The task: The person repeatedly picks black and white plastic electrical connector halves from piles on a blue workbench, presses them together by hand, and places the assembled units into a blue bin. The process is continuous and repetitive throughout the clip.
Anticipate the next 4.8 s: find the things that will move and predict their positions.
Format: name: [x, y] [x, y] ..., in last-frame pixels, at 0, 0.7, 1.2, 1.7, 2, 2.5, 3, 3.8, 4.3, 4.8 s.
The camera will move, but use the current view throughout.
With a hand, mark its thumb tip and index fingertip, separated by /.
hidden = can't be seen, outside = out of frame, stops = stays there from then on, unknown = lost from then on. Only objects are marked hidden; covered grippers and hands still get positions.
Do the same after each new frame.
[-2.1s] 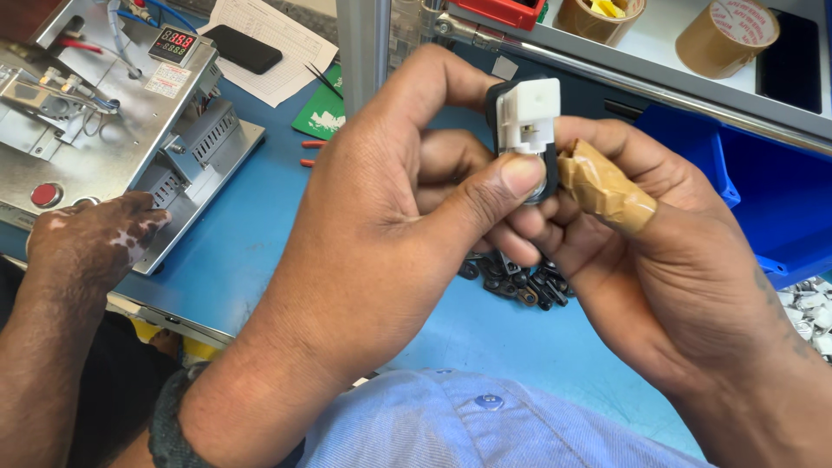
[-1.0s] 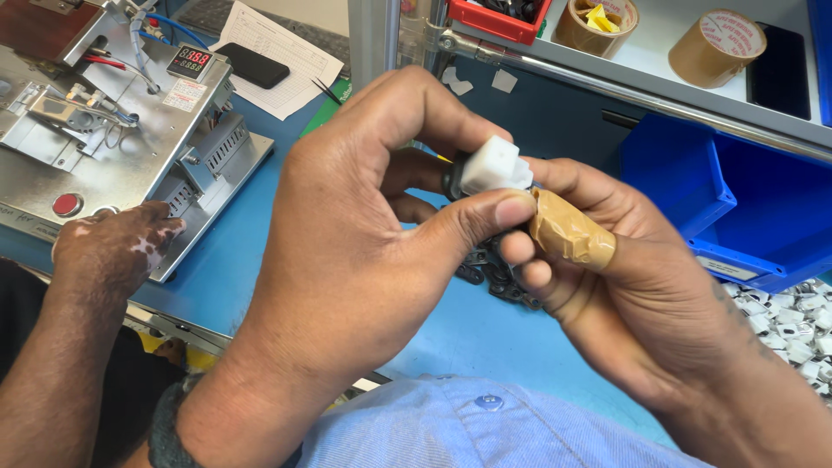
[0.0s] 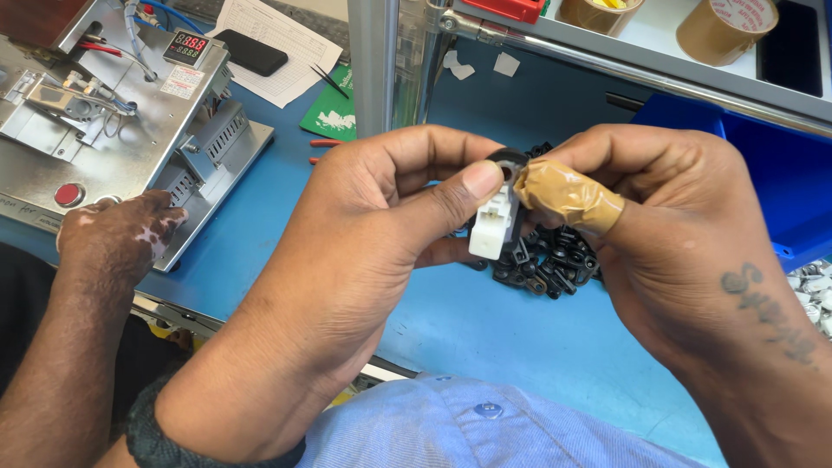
white connector with black rubber base: [497, 212] [457, 171] [485, 210] [405, 253] [309, 236] [317, 246] [317, 246] hidden hidden hidden
white plastic connector: hidden hidden hidden [660, 298] [660, 298] [660, 298] [670, 298] [682, 334] [648, 314] [640, 304]
black oval connector base: hidden hidden hidden hidden hidden hidden hidden [703, 324] [662, 332] [682, 330]
left hand: [494, 166]/[521, 166] [433, 143]/[460, 122] [463, 190]/[478, 188] [395, 244]/[402, 244] [311, 247]/[294, 238] [492, 295]/[497, 283] [654, 350]/[660, 330] [697, 334]/[704, 312] [666, 325]/[662, 307] [697, 348]/[693, 319]
right hand: [551, 192]/[539, 182] [468, 212]/[483, 130] [465, 245]/[475, 178] [447, 289]/[451, 231] [485, 329]/[491, 288] [652, 359]/[655, 343] [699, 319]/[706, 291] [726, 357]/[718, 333] [709, 345]/[704, 321] [705, 339]/[688, 325]

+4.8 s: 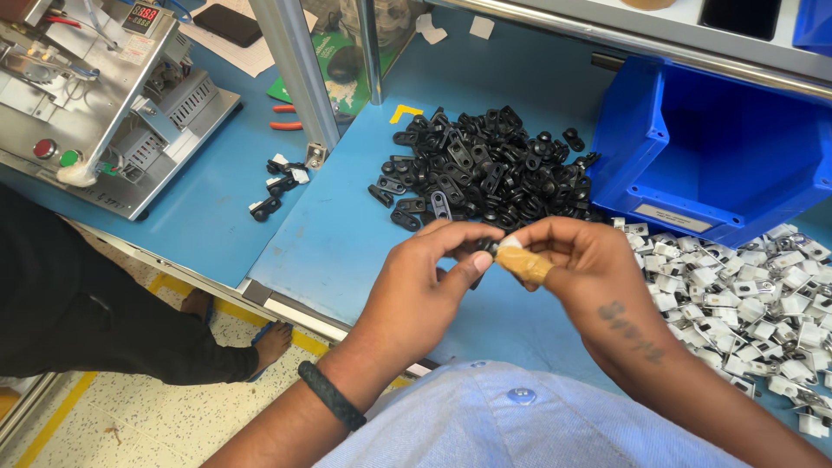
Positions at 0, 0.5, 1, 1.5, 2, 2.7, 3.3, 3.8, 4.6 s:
white plastic connector: [510, 244] [540, 190] [503, 214] [494, 207] [478, 193] [432, 184] [388, 179] [343, 192] [275, 106]
black oval connector base: [481, 248] [525, 208] [508, 216] [510, 218] [481, 208] [430, 204] [344, 150] [285, 114] [186, 64]
left hand: [488, 264]/[497, 239] [538, 233]/[533, 179] [515, 252]/[520, 185] [512, 238]/[516, 189] [494, 235]/[471, 197] [426, 216]/[380, 182] [311, 139]/[311, 137] [238, 103]/[272, 114] [161, 45]/[189, 32]
right hand: [512, 260]/[504, 249] [555, 211]/[545, 200] [531, 232]/[529, 222] [552, 212]/[531, 216] [537, 238]/[500, 210] [471, 222]/[436, 181] [364, 137]/[360, 114] [295, 132]/[312, 134] [173, 100]/[186, 45]

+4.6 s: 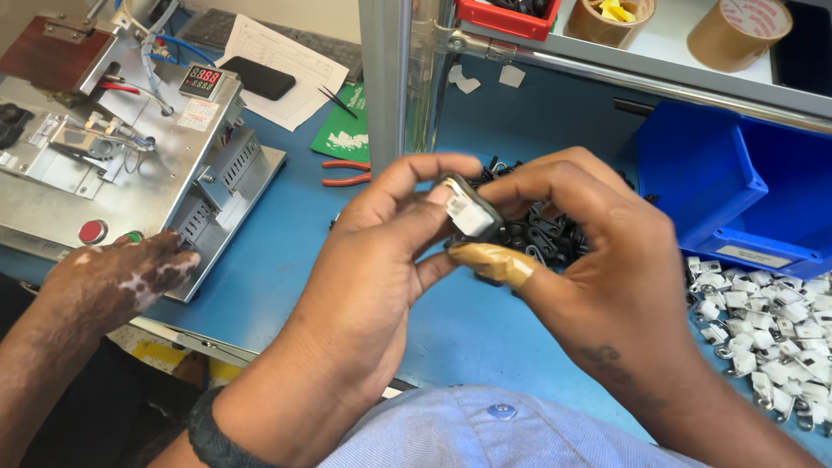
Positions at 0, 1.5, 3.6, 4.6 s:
white plastic connector: [465, 211] [522, 182] hidden [530, 269]
black oval connector base: [478, 208] [511, 176] hidden [517, 261]
left hand: [444, 186]/[463, 167] [490, 168]/[501, 160] [215, 118]/[176, 56] [496, 268]/[499, 270]
right hand: [471, 252]/[490, 190] [529, 218]/[497, 164] [499, 266]/[532, 161] [478, 301]/[484, 251]

